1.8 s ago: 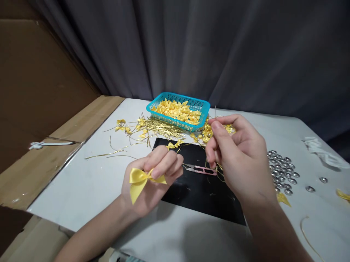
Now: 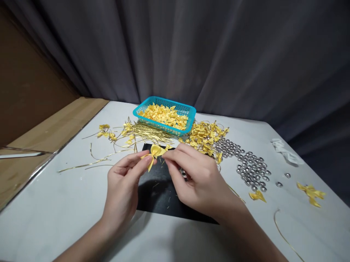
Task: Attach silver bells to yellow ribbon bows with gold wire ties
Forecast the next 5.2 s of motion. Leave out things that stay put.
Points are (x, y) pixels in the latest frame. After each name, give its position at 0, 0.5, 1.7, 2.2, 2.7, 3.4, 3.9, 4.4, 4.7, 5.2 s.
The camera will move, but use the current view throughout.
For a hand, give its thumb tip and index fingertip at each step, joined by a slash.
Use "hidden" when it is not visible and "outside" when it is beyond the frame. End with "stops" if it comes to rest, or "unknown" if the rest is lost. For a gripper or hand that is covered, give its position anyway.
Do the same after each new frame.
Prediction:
left hand: (153, 155)/(148, 152) (154, 156)/(150, 153) (154, 155)/(150, 153) (154, 155)/(150, 153) (154, 155)/(148, 150) (153, 155)/(146, 152) (154, 155)/(147, 152) (152, 155)/(144, 151) (156, 153)/(152, 150) (153, 158)/(155, 155)

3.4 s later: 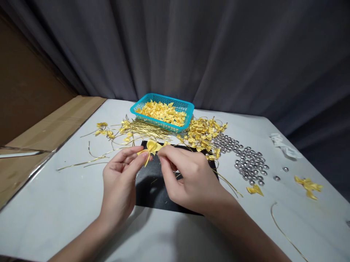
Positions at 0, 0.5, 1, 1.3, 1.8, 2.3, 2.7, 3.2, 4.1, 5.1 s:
yellow ribbon bow: (151, 148) (151, 149) (148, 147) (151, 144) (152, 151) (148, 149) (153, 150) (151, 149) (163, 157) (169, 162)
needle with gold thread: (157, 153) (158, 153) (155, 153) (156, 150) (156, 151) (153, 152) hidden hidden (165, 158) (171, 165)
left hand: (148, 150)/(141, 148) (149, 150)/(142, 148) (147, 151)/(138, 146) (150, 148)/(147, 146) (149, 153)/(150, 151) (146, 153)/(144, 151) (146, 163)/(151, 156) (145, 165)/(149, 152) (166, 157)/(164, 159) (169, 161)/(168, 165)
right hand: (165, 161)/(158, 165) (165, 161)/(158, 164) (162, 161)/(153, 165) (162, 158)/(153, 161) (163, 158)/(154, 162) (159, 157)/(151, 159) (159, 156)/(150, 161) (153, 155)/(149, 161) (168, 160)/(163, 164) (174, 168)/(170, 170)

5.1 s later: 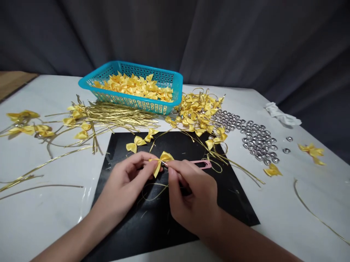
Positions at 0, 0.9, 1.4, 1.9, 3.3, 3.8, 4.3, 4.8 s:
left hand: (161, 160)/(161, 166) (160, 160)/(161, 168) (160, 160)/(160, 168) (160, 160)/(160, 169) (160, 160)/(160, 168) (160, 162)/(159, 167) (155, 168)/(156, 170) (152, 172)/(155, 169)
right hand: (172, 171)/(165, 176) (172, 171)/(167, 180) (171, 171)/(167, 181) (172, 171)/(167, 181) (172, 172)/(168, 182) (171, 171)/(167, 183) (167, 176)/(160, 179) (166, 179)/(164, 188)

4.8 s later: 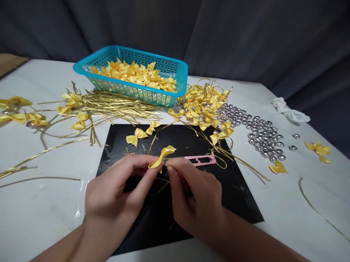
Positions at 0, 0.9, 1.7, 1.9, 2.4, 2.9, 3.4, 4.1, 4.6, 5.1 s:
yellow ribbon bow: (163, 156) (164, 158) (167, 159) (168, 159) (161, 160) (166, 168) (171, 173) (180, 178) outside (199, 253)
needle with gold thread: (165, 164) (163, 179) (163, 180) (164, 180) (164, 180) (169, 182) (172, 182) hidden (188, 214) (191, 224)
left hand: (155, 166)/(158, 163) (150, 171)/(161, 168) (148, 183)/(167, 175) (149, 182)/(166, 175) (150, 169)/(159, 166) (154, 175)/(170, 172) (159, 180)/(172, 177) (162, 188)/(177, 184) (176, 187)/(176, 169) (182, 187)/(178, 180)
right hand: (170, 174)/(168, 183) (170, 170)/(165, 180) (167, 167)/(165, 183) (167, 168)/(167, 186) (169, 167)/(172, 153) (174, 154)/(167, 164) (181, 151)/(171, 163) unknown

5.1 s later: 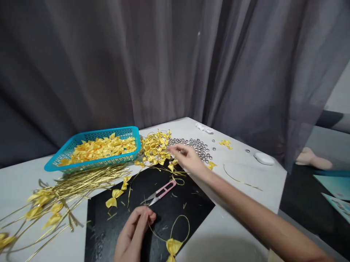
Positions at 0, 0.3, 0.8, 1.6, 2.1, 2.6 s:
yellow ribbon bow: (173, 249) (172, 252) (169, 256) (167, 250) stops
needle with gold thread: (164, 234) (164, 237) (160, 240) (149, 214) stops
silver bell: hidden hidden (175, 144) (151, 200) (150, 205) (149, 211)
left hand: (149, 211)/(152, 212) (151, 210)/(153, 212) (151, 210)/(153, 222) (148, 217)/(150, 235) (148, 216)/(150, 235) (149, 214)/(153, 220)
right hand: (169, 153)/(163, 158) (176, 147)/(176, 144) (173, 146)/(170, 146) (152, 201)/(150, 200) (151, 207)/(149, 202) (146, 209)/(143, 210)

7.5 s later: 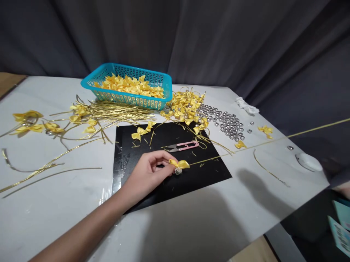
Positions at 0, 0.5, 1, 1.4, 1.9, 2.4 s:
yellow ribbon bow: (179, 164) (177, 156) (175, 154) (157, 137) (161, 141) (160, 141)
silver bell: (178, 171) (178, 164) (173, 163) (167, 148) stops
left hand: (180, 167)/(178, 166) (179, 157)/(176, 160) (176, 153)/(174, 156) (160, 137)/(159, 141) (162, 140)/(160, 145) (161, 140)/(160, 144)

